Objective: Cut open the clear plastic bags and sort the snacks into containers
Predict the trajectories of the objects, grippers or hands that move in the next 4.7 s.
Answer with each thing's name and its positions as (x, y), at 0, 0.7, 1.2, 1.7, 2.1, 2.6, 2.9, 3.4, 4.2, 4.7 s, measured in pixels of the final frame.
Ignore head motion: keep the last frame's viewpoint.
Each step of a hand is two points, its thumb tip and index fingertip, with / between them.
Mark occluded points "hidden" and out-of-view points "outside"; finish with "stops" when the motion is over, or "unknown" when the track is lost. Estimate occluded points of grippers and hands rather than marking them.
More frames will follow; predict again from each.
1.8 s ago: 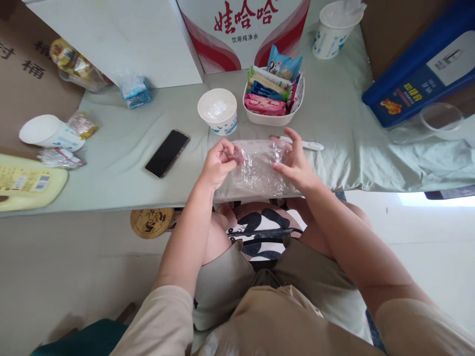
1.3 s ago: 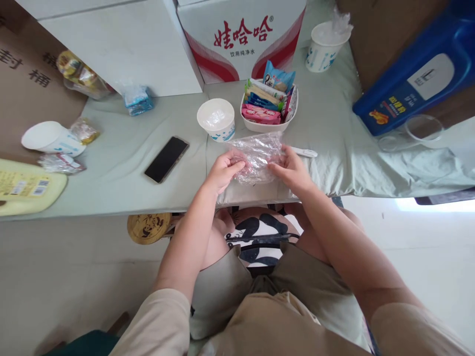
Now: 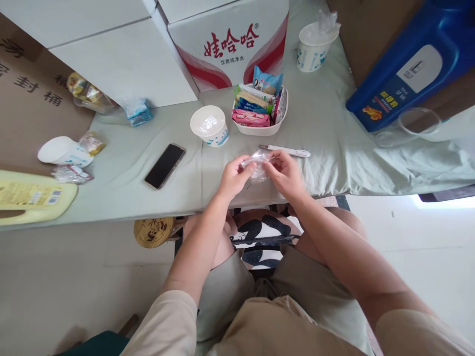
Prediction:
white tub of colorful snack packets: (260, 108) (260, 108) (260, 108) (265, 107) (261, 106) (313, 87) (323, 73) (312, 67) (309, 4) (309, 4)
white paper cup with blue print: (209, 126) (209, 126) (209, 126) (209, 126) (209, 126) (209, 126) (209, 126) (209, 126) (210, 121) (252, 122)
left hand: (258, 163)/(255, 162) (209, 123)/(210, 115) (218, 131)/(221, 130) (251, 131)/(255, 121) (262, 132)/(271, 95) (308, 116)/(327, 78) (278, 138)/(286, 114) (239, 148)/(234, 135) (212, 137)/(209, 131) (247, 140)/(247, 138)
right hand: (260, 163)/(264, 160) (263, 163)/(262, 167) (259, 156)/(258, 161) (284, 140)/(281, 145) (307, 141)/(302, 149) (315, 140)/(310, 148) (305, 146)/(299, 145) (292, 111)/(295, 97) (294, 137)/(291, 126) (281, 158)/(275, 149)

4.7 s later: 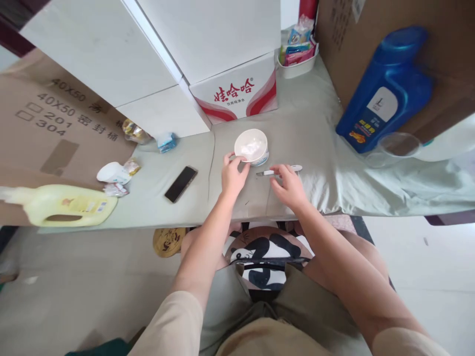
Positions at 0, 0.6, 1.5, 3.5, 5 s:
white paper cup with blue print: (252, 147) (232, 140) stops
clear plastic bowl: (137, 135) (137, 135) (138, 141) (271, 116) (270, 133)
bunch of bagged colorful snacks: (134, 131) (134, 131) (132, 135) (211, 137) (211, 137)
left hand: (246, 163)/(246, 161) (179, 178)/(180, 174) (149, 148)/(146, 145) (269, 152)/(269, 155) (207, 163)/(206, 153)
right hand: (274, 178)/(269, 170) (240, 202)/(235, 198) (219, 200)/(222, 197) (281, 150)/(293, 123) (284, 151)/(290, 137)

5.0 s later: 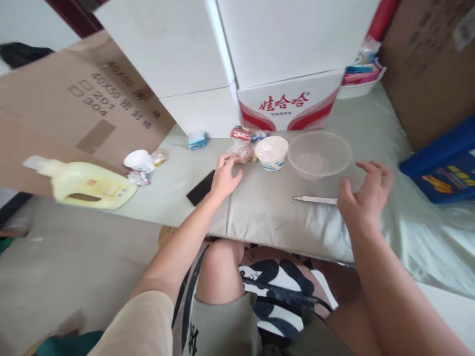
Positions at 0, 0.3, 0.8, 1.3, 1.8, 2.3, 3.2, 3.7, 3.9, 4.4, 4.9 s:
stack of blue snack packets: (197, 140) (197, 140) (201, 140) (218, 161) (281, 195) (276, 185) (279, 182) (278, 191) (273, 196) (274, 201) (271, 196)
clear plastic bag: (196, 136) (196, 136) (201, 137) (217, 158) (282, 198) (275, 189) (281, 186) (279, 196) (268, 191) (262, 196) (269, 195)
white-handled craft knife: (318, 200) (318, 200) (318, 200) (318, 200) (318, 200) (318, 200) (291, 197) (313, 195) (312, 195) (321, 202) (321, 202)
left hand: (240, 171)/(241, 160) (203, 155)/(199, 143) (204, 147)/(199, 144) (217, 170)/(216, 161) (284, 206)/(274, 179) (276, 194)/(266, 174) (289, 196)/(271, 169) (278, 202)/(269, 181) (267, 192)/(259, 178) (250, 186)/(245, 178) (249, 198)/(252, 189)
right hand: (341, 179)/(351, 164) (272, 219)/(266, 213) (260, 220)/(255, 216) (275, 221)/(269, 213) (293, 211)/(286, 202) (289, 207)/(278, 201) (289, 203)/(290, 212) (316, 199)/(313, 195) (313, 199)/(308, 189) (294, 210)/(284, 206) (293, 208)/(289, 191)

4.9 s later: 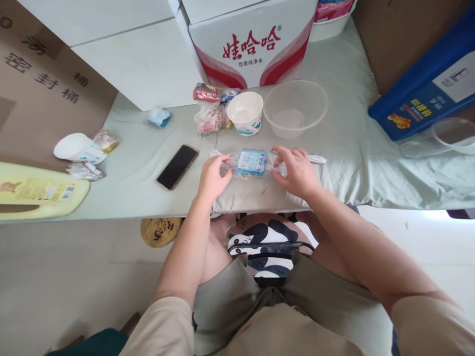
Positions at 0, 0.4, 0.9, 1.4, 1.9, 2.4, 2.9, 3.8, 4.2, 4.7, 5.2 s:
stack of blue snack packets: (251, 163) (251, 164) (250, 166) (258, 161) (268, 156) (278, 152) (287, 100) (287, 125) stops
clear plastic bag: (249, 163) (242, 181) (248, 175) (245, 172) (246, 165) (241, 164) (241, 173) (240, 174) (249, 181) (254, 184) (252, 187)
left hand: (229, 170)/(230, 160) (214, 176)/(215, 174) (235, 169)/(235, 168) (225, 160)/(230, 162) (248, 171)/(244, 157) (228, 169)/(222, 161) (221, 172)/(215, 164) (209, 176)/(198, 165) (224, 197)/(228, 185) (221, 195)/(220, 188) (205, 171)/(205, 180)
right hand: (275, 170)/(269, 154) (269, 195)/(266, 196) (259, 175)/(253, 167) (259, 174)/(253, 157) (262, 167)/(259, 150) (271, 161)/(274, 152) (287, 112)/(291, 94) (282, 193)/(275, 183) (279, 204)/(276, 190) (296, 183)/(297, 186) (302, 182)/(300, 185)

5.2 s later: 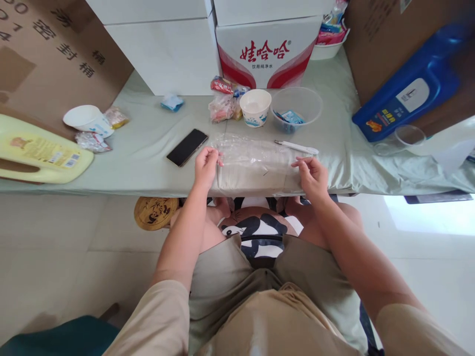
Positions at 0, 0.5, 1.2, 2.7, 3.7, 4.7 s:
clear plastic bag: (257, 164) (257, 165) (254, 169) (240, 191) (275, 164) (272, 170)
left hand: (217, 147)/(216, 156) (220, 150)/(218, 155) (218, 157)/(218, 159) (247, 170)/(245, 158) (256, 155)/(262, 166) (250, 166)/(251, 172)
right hand: (299, 161)/(296, 166) (299, 155)/(299, 161) (288, 162)/(289, 161) (251, 196)/(253, 163) (277, 165)/(275, 165) (300, 159)/(287, 177)

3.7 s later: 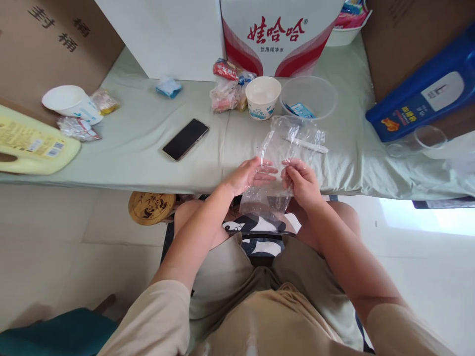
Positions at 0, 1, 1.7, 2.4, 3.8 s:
clear plastic bag: (284, 163) (280, 170) (278, 170) (269, 164) (264, 147)
left hand: (264, 153)/(268, 163) (255, 164)/(257, 170) (263, 168)/(256, 156) (255, 152)/(253, 151) (254, 146)/(249, 148)
right hand: (286, 164)/(282, 163) (313, 159)/(296, 178) (301, 165)/(302, 158) (292, 160)/(301, 150) (310, 157)/(301, 162)

